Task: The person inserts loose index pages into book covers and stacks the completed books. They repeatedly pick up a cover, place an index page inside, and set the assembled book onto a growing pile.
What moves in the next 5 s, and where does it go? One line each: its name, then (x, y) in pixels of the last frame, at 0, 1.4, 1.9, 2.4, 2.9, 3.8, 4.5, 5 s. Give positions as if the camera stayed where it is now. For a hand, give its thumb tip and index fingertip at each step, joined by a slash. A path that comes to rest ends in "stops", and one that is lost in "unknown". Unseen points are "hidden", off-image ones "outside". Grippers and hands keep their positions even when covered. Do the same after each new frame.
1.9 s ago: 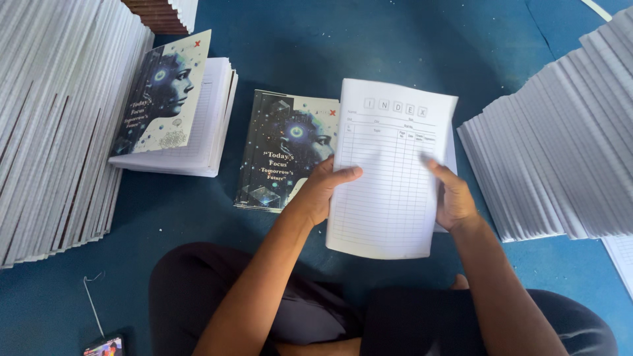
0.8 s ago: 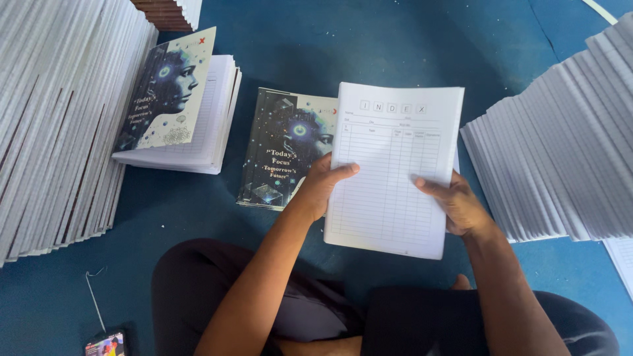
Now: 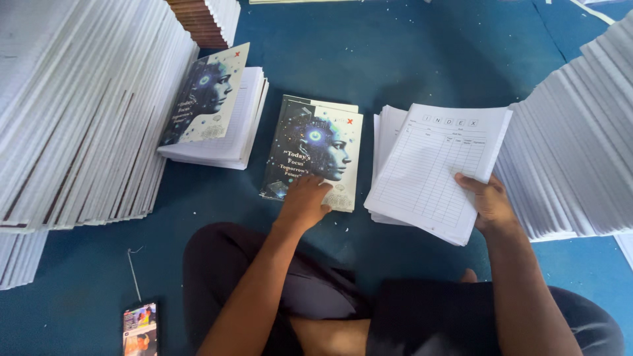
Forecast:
page bundle with index sheet: (440, 170) (397, 176) (389, 172) (392, 169) (415, 157) (374, 172) (376, 174) (380, 176)
printed book cover with robot face: (315, 155) (332, 160) (330, 155) (333, 151) (350, 165) (372, 169) (374, 172) (380, 167)
left hand: (329, 209)/(330, 185) (357, 201)/(344, 198) (315, 173)/(287, 158) (296, 163)/(278, 148) (306, 168)/(298, 142) (320, 168)/(317, 145) (320, 170)/(319, 146) (328, 172)/(324, 146)
right hand: (457, 177)/(464, 164) (396, 180)/(399, 171) (392, 179)/(396, 168) (387, 177)/(384, 168) (395, 176)/(396, 162) (401, 176)/(398, 166) (402, 184)/(401, 174) (412, 188)/(412, 174)

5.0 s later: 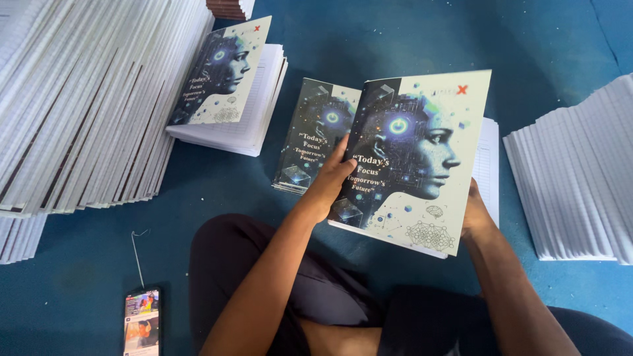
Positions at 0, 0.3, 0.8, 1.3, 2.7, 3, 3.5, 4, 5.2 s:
page bundle with index sheet: (408, 170) (409, 169) (409, 165) (400, 159) (226, 61) (218, 80) (219, 82) (216, 82) (211, 77)
printed book cover with robot face: (410, 161) (411, 163) (411, 160) (400, 156) (221, 52) (211, 69) (213, 74) (210, 75) (203, 67)
left hand: (356, 164)/(351, 135) (362, 168)/(361, 146) (364, 167)/(366, 160) (357, 161)/(360, 153) (194, 131)/(212, 128) (175, 122)/(208, 124) (206, 119)/(215, 123) (209, 120)/(217, 125) (207, 106)/(206, 134)
right hand: (440, 185)/(441, 170) (444, 183)/(446, 170) (467, 161)/(459, 155) (431, 182)/(424, 169) (251, 70)/(252, 59) (237, 84)/(238, 74) (237, 90)/(241, 90) (237, 94)/(259, 87) (242, 78)/(268, 58)

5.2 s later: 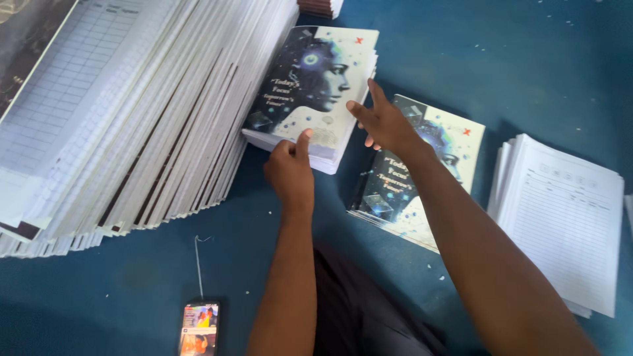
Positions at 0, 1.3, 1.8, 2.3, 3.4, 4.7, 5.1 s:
page bundle with index sheet: (312, 97) (347, 117) stops
printed book cover with robot face: (312, 89) (330, 90) stops
folded index sheet: (562, 222) (562, 222) (572, 222) (557, 217) (534, 220) outside outside
left hand: (308, 131)/(300, 158) (499, 275)/(534, 250) (514, 282)/(533, 257) (500, 218)/(483, 210) (434, 211)/(426, 201) (495, 234)/(496, 211) (546, 256)/(544, 229)
right hand: (349, 105)/(374, 82) (548, 274)/(612, 294) (552, 274)/(589, 256) (515, 275)/(539, 237) (532, 261)/(550, 242) outside outside

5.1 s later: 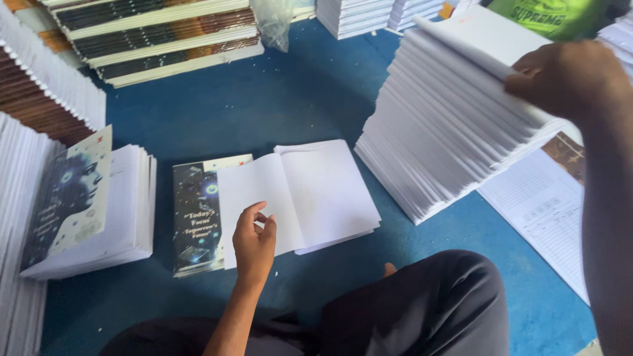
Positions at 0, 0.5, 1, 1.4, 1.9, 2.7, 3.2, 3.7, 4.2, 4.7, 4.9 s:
folded index sheet: (294, 201) (294, 201) (294, 201) (294, 201) (294, 201) (267, 203) (265, 207) (269, 199) (294, 200) stops
bundle of ruled pages: (500, 51) (490, 62) (455, 90) (372, 131) (328, 162) (333, 171) (326, 182) (319, 183) (329, 183) (327, 188) (324, 188)
left hand: (274, 220)/(265, 205) (369, 169)/(371, 162) (412, 107)/(405, 92) (345, 145)/(344, 131) (289, 173)/(294, 153) (240, 245)/(200, 239) (229, 229)/(210, 213) (269, 212)/(276, 206) (264, 220)/(256, 210) (260, 212)/(266, 206) (257, 208)/(269, 203)
right hand: (516, 81)/(524, 76) (485, 82)/(501, 89) (410, 137)/(427, 149) (408, 127)/(424, 114) (359, 165)/(359, 158) (349, 174)/(355, 168) (344, 184)/(350, 176) (335, 185)/(344, 175) (329, 188)/(338, 180) (324, 192)/(330, 182) (323, 190)/(327, 184)

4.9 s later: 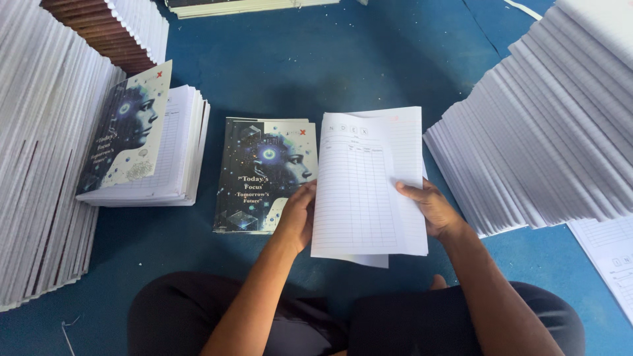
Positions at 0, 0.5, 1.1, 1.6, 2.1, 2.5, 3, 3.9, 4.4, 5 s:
folded index sheet: (356, 185) (358, 185) (352, 190) (349, 191) (348, 193) (359, 191) (360, 195) (358, 196) (349, 197) (351, 189)
bundle of ruled pages: (396, 181) (391, 182) (384, 184) (381, 187) (381, 188) (363, 192) (364, 194) (362, 196) (353, 197) (355, 189)
right hand: (396, 184)/(396, 175) (394, 183)/(395, 177) (389, 192)/(391, 178) (385, 199)/(391, 183) (385, 202)/(391, 182) (390, 200)/(396, 185) (381, 199)/(385, 185) (381, 201)/(381, 187) (382, 189)/(371, 191) (382, 209)/(379, 196)

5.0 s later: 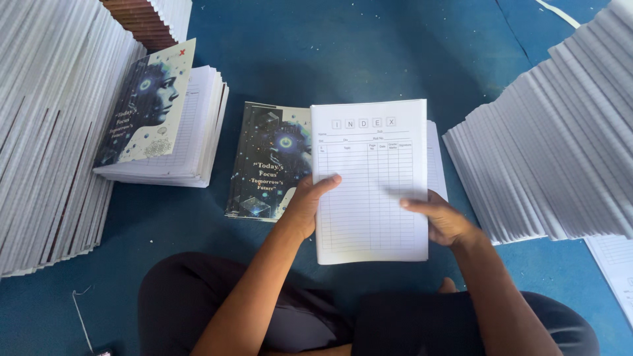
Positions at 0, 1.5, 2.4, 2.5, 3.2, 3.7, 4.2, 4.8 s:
folded index sheet: (371, 182) (404, 182) (402, 185) (401, 185) (345, 176) (346, 154) (356, 133) (336, 155)
bundle of ruled pages: (373, 182) (406, 182) (404, 185) (403, 185) (347, 176) (348, 154) (358, 133) (338, 155)
printed book cover with robot face: (275, 161) (282, 169) (282, 166) (282, 170) (272, 163) (275, 173) (291, 171) (309, 182)
left hand: (337, 178)/(344, 173) (304, 206)/(303, 200) (288, 189)/(291, 195) (289, 189)/(289, 196) (284, 186)/(282, 195) (319, 215)/(309, 204) (241, 175)/(234, 156) (259, 179)/(253, 155)
right hand: (399, 205)/(394, 191) (420, 197)/(425, 181) (418, 199)/(425, 183) (417, 200)/(426, 182) (351, 186)/(360, 174) (335, 171)/(333, 163) (342, 168)/(339, 158) (360, 169)/(358, 166)

